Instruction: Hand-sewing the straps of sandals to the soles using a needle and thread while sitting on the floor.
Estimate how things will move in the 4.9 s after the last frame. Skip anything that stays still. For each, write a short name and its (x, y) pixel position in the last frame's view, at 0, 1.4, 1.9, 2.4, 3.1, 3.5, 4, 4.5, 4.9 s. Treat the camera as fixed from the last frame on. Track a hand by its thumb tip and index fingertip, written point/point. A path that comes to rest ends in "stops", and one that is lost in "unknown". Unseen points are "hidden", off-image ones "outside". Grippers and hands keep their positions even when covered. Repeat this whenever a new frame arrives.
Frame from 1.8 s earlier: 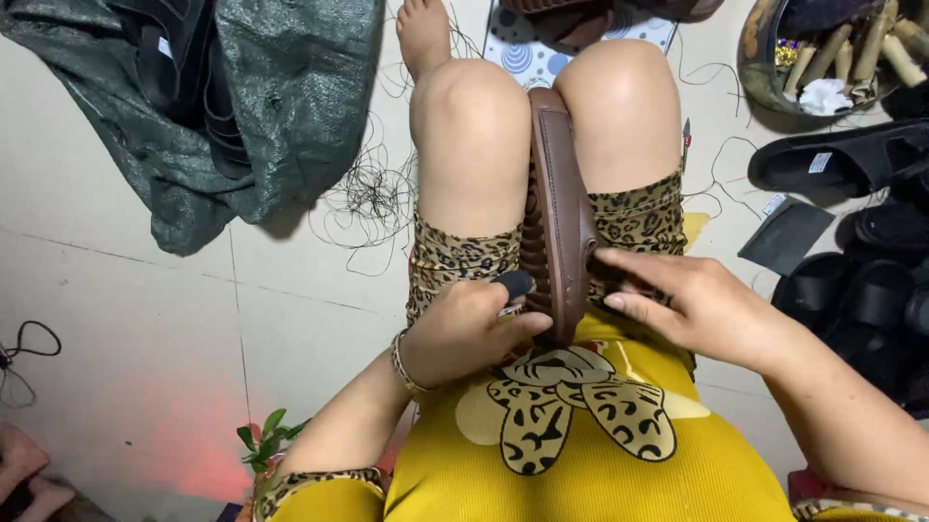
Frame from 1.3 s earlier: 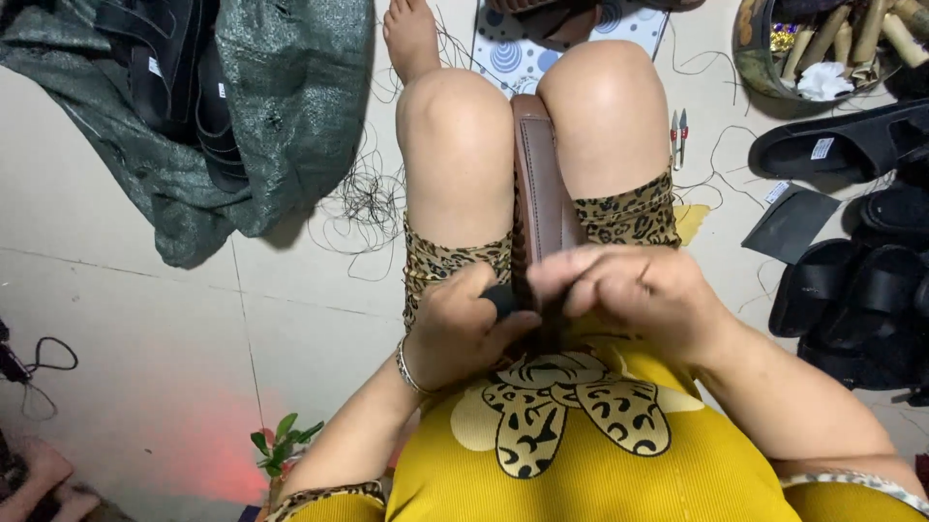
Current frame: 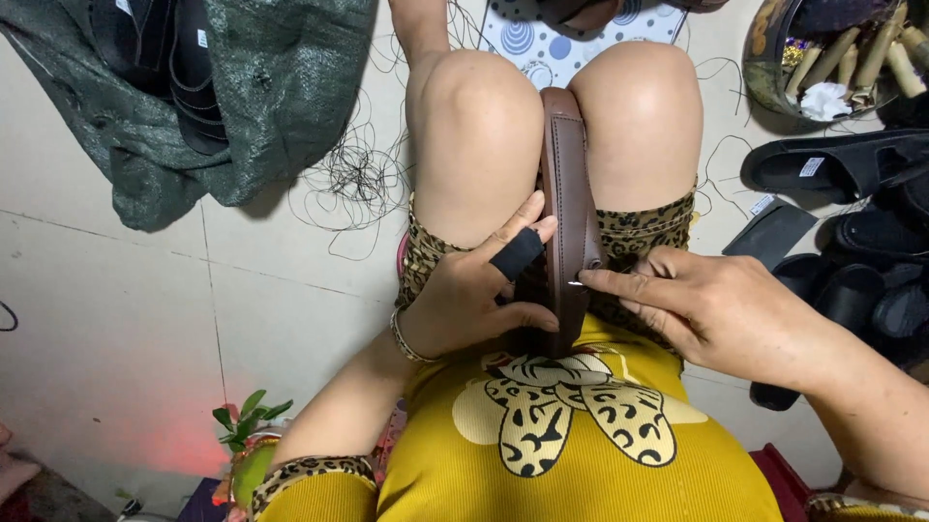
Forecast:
sewing awl with wooden handle: (610, 286) hidden (610, 284) (594, 286) (666, 298) (627, 290) (650, 299) (679, 310) (832, 219)
dark sewing thread: (578, 276) (453, 241) (580, 274) (535, 280) (603, 269) (596, 272) (593, 271) (590, 270) (622, 258)
left hand: (553, 327)/(552, 223) (460, 249)/(452, 220) (561, 322)/(550, 218) (512, 310)/(509, 302) (483, 256)/(480, 216) (471, 268)/(471, 237) (450, 260)/(452, 232) (540, 325)/(494, 328) (377, 292)/(386, 269)
right hand: (646, 305)/(594, 275) (810, 267)/(782, 221) (645, 305)/(593, 273) (591, 292)/(589, 258) (640, 312)/(626, 309) (627, 279)/(647, 284) (876, 176)/(905, 141) (627, 324)/(609, 330) (769, 186)/(768, 161)

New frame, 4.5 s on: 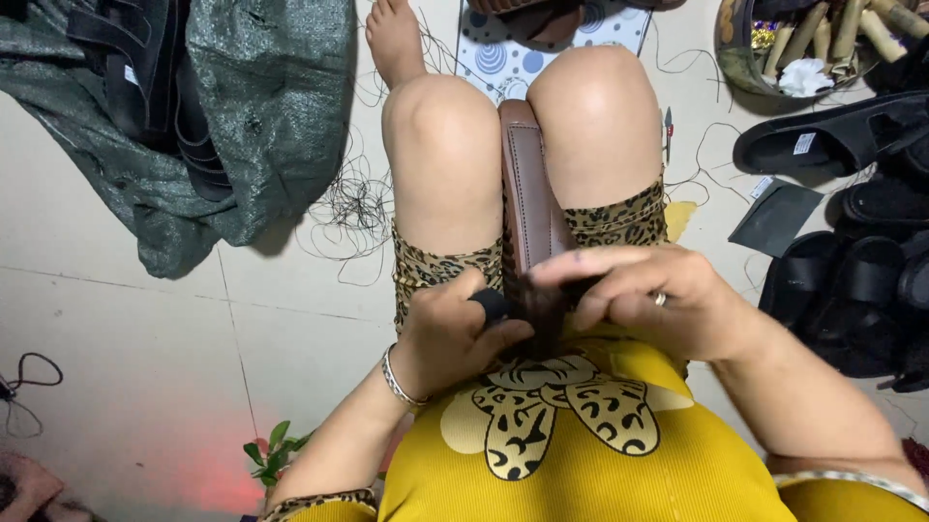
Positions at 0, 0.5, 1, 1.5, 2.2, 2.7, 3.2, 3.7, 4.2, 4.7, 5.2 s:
brown sandal: (534, 218) (540, 221) (540, 221) (540, 221) (510, 172) (532, 177) (527, 209) (528, 199) (520, 193) (519, 202) (519, 202)
sewing awl with wooden handle: (659, 300) (817, 198) (612, 275) (597, 295) (639, 310) (682, 269) (728, 224) (570, 279) (531, 266) (616, 290) (698, 266)
dark sewing thread: (569, 267) (603, 253) (478, 373) (513, 389) (569, 297) (653, 247) (762, 182) (676, 218) (604, 248) (543, 274) (575, 269)
left hand: (527, 325)/(485, 331) (370, 303)/(377, 281) unknown
right hand: (612, 319)/(590, 324) (749, 171)/(745, 146) (593, 271)/(573, 250) (578, 290)/(563, 268) (606, 298)/(592, 276) (552, 247)/(560, 190) (688, 234)/(718, 162) (576, 302)/(545, 268) (530, 272)/(534, 257) (642, 295)/(611, 261) (630, 302)/(637, 297)

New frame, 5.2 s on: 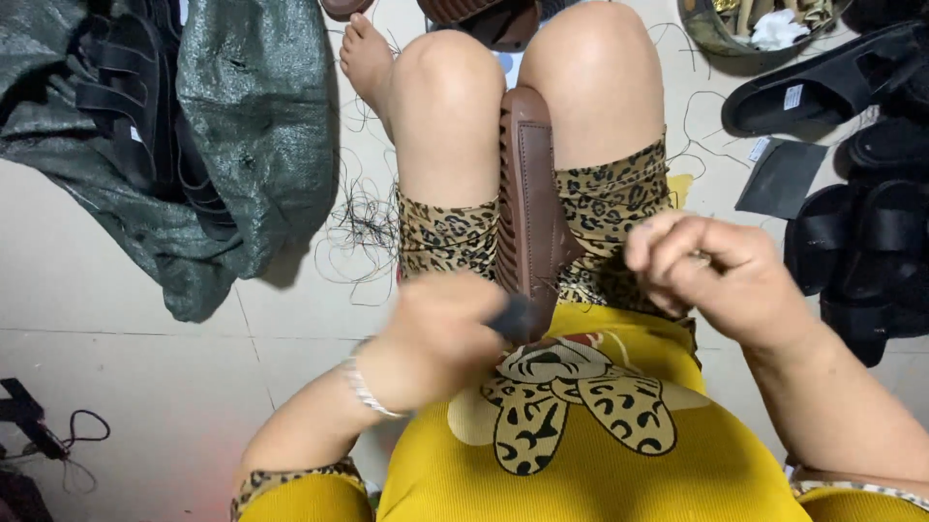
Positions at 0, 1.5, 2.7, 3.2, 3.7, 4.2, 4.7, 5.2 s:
sewing awl with wooden handle: (705, 258) hidden hidden (589, 269) (571, 267) (721, 277) (639, 240) hidden
dark sewing thread: (588, 276) hidden hidden hidden (499, 268) (614, 271) (630, 222) (604, 241)
left hand: (510, 311)/(497, 309) (480, 281)/(470, 287) (407, 225)/(377, 165) (528, 309)/(505, 197) (464, 301)/(478, 280) (408, 238)/(401, 219) (559, 307)/(552, 314) (464, 268)/(455, 277)
right hand: (646, 300)/(652, 295) (778, 135)/(783, 130) (622, 286)/(587, 242) (607, 303)/(559, 259) (565, 281)/(557, 244) (685, 280)/(687, 289) (599, 248)/(599, 269) (766, 103)/(770, 102)

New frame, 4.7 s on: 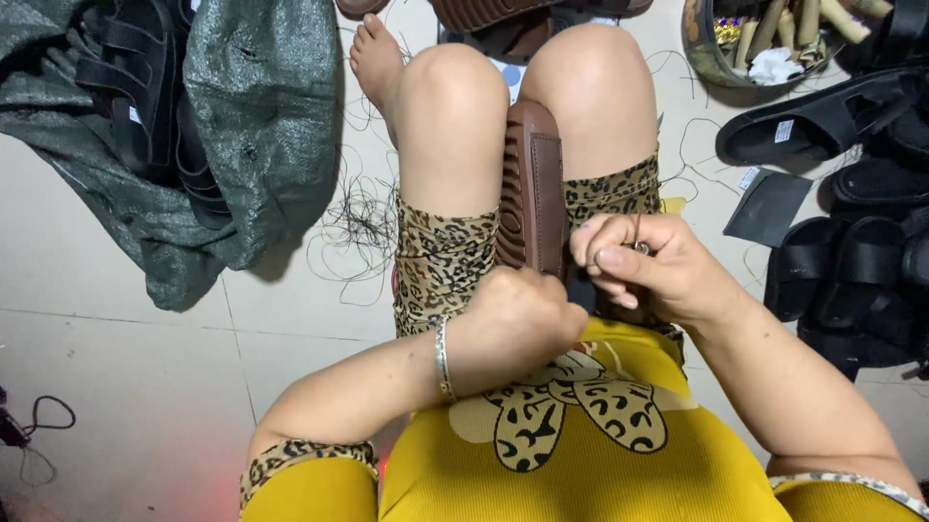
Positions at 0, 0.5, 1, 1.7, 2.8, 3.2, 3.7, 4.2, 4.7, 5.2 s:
brown sandal: (533, 203) (533, 203) (533, 203) (533, 203) (533, 223) stops
sewing awl with wooden handle: (642, 251) hidden hidden (615, 269) (571, 263) (722, 280) (617, 295) (926, 143) (841, 157) (752, 172)
dark sewing thread: (633, 232) (608, 251) (579, 272) hidden (500, 263) (613, 279) (571, 265) (573, 263) (575, 260) (572, 255)
left hand: (559, 312)/(551, 320) (466, 271)/(457, 279) (468, 149)/(463, 128) (493, 280)/(480, 193) (479, 295)/(476, 293) (467, 255)/(459, 223) (454, 251)/(448, 215) (322, 215)/(318, 191) (515, 281)/(487, 276) (406, 280)/(404, 267)
right hand: (602, 257)/(601, 277) (772, 120)/(776, 119) (605, 328)/(595, 318) (604, 280)/(582, 270) (565, 275)/(559, 234) (699, 293)/(662, 249) (604, 307)/(596, 256) (887, 136)/(908, 117) (588, 310)/(575, 302) (712, 178)/(724, 122)

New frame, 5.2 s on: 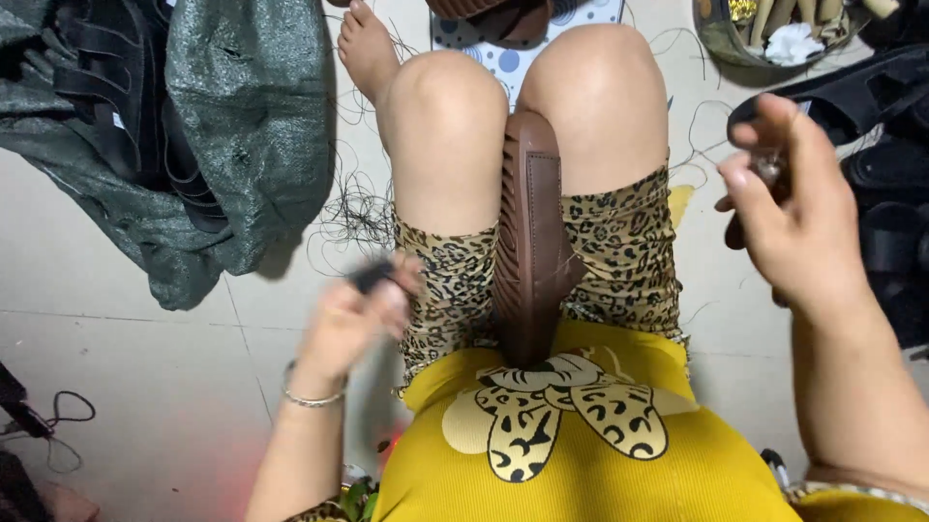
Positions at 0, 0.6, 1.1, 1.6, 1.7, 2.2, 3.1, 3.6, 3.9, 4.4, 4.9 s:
sewing awl with wooden handle: (761, 177) (601, 270) (577, 267) (573, 266) (572, 267) (740, 273) (641, 266) hidden hidden hidden hidden
dark sewing thread: (572, 264) (539, 267) (509, 270) (502, 287) (501, 269) (624, 274) (569, 268) (675, 241) (749, 222) (656, 242) (573, 259)
left hand: (400, 291)/(397, 277) (522, 311)/(510, 198) (468, 311)/(479, 283) (479, 350)/(476, 343) (469, 326)/(468, 325) (444, 249)/(437, 220) (408, 230)/(406, 205) (327, 234)/(334, 217) (447, 265)/(448, 260) (515, 285)/(480, 303) (395, 238)/(367, 199)
right hand: (718, 183)/(733, 124) (616, 311)/(562, 257) (567, 276)/(564, 239) (561, 276)/(562, 234) (564, 276)/(565, 235) (711, 289)/(679, 233) (598, 289)/(599, 260) (806, 126)/(804, 116) (712, 205)/(716, 159) (614, 268)/(613, 293) (652, 254)/(626, 206)

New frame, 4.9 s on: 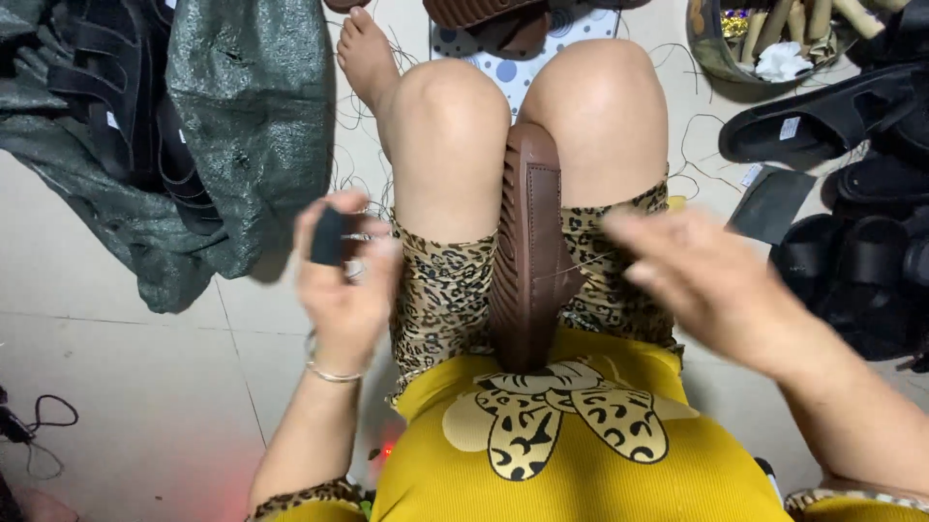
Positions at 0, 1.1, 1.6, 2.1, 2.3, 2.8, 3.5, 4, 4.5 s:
sewing awl with wooden handle: hidden (587, 265) (674, 270) (635, 279) (645, 303) (644, 300) (643, 298) (778, 181) (606, 263)
dark sewing thread: (573, 268) (510, 264) (589, 275) (582, 276) (577, 291) (593, 240) (615, 170) (566, 257) (660, 159)
left hand: (397, 241)/(371, 201) (485, 308)/(490, 290) (464, 254)/(455, 210) (467, 260)/(463, 225) (469, 264)/(466, 232) (396, 240)/(385, 228) (523, 280)/(487, 272) (389, 259)/(376, 248) (522, 299)/(515, 193)
right hand: (650, 266)/(627, 218) (579, 275)/(579, 231) (643, 305)/(619, 282) (597, 292)/(597, 298) (606, 319)/(599, 334) (752, 160)/(754, 165) (605, 312)/(590, 304) (736, 182)/(753, 116) (616, 292)/(566, 256)

